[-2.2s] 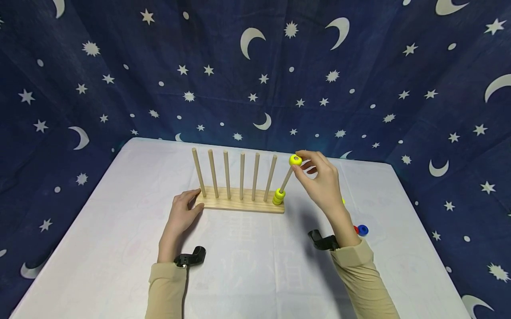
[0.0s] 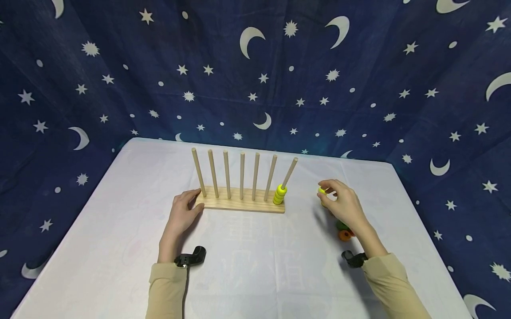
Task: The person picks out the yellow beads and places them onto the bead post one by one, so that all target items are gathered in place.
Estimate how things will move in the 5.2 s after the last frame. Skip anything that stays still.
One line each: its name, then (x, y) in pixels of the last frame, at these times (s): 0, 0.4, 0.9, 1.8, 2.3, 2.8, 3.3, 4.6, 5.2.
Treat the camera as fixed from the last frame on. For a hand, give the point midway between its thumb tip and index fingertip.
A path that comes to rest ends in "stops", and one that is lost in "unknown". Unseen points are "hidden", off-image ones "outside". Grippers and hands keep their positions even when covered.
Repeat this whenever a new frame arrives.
yellow bead: hidden (326, 202) (326, 202) (327, 202) (325, 197) (322, 190) (318, 181) (307, 162) (299, 158)
right hand: (321, 190) (327, 195) (328, 200) (327, 202) (326, 198) (322, 190) (319, 181) (308, 161) (299, 156)

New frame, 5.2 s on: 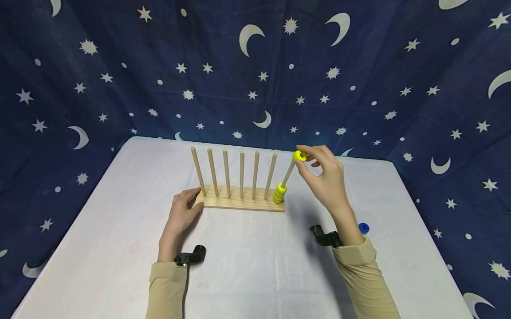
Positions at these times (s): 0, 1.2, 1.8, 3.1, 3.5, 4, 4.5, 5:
yellow bead: (299, 157) (294, 159) (284, 184) stops
right hand: (299, 155) (295, 158) (300, 163) (337, 189) (342, 193) (344, 198) stops

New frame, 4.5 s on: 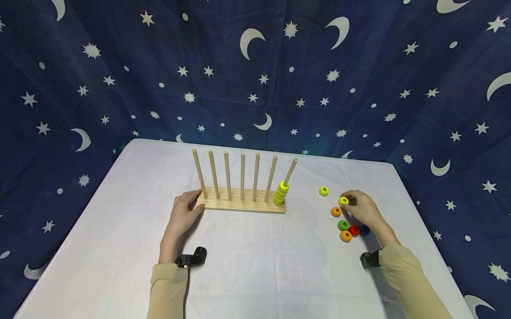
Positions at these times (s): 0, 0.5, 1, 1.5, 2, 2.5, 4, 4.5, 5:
yellow bead: (343, 201) (344, 200) (343, 197) (337, 190) (329, 182) (319, 174) (299, 156) (296, 159) (295, 160)
right hand: (345, 201) (346, 200) (345, 197) (338, 190) (330, 180) (320, 172) (300, 156) (296, 158) (295, 159)

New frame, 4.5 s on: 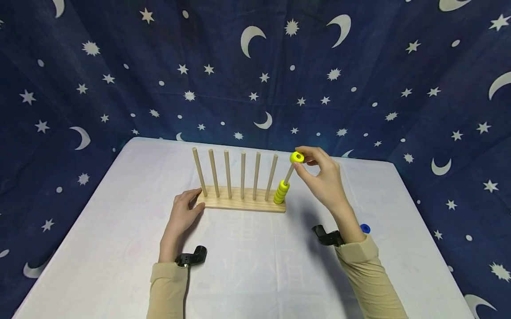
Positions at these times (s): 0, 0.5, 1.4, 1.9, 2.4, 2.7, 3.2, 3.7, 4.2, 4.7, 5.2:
yellow bead: (297, 158) (296, 159) (287, 181) stops
yellow bead: (325, 190) (325, 190) (325, 190) (325, 190) (325, 190) (325, 190) (325, 190) (324, 190) (325, 189) (324, 183) (319, 172)
right hand: (297, 157) (296, 158) (297, 161) (306, 171) (316, 179) (321, 182) (324, 187) (325, 190) (327, 189) (324, 183) (319, 172)

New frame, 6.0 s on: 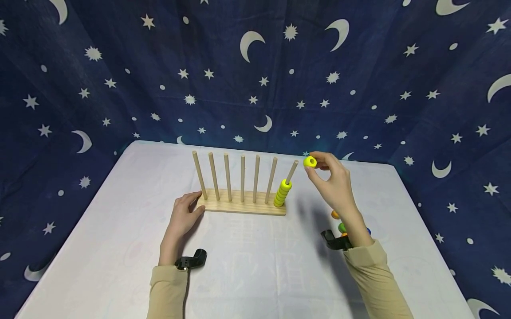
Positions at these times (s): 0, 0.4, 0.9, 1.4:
yellow bead: (310, 162) (306, 159) (299, 159) (296, 161)
right hand: (310, 161) (307, 158) (299, 158) (296, 160)

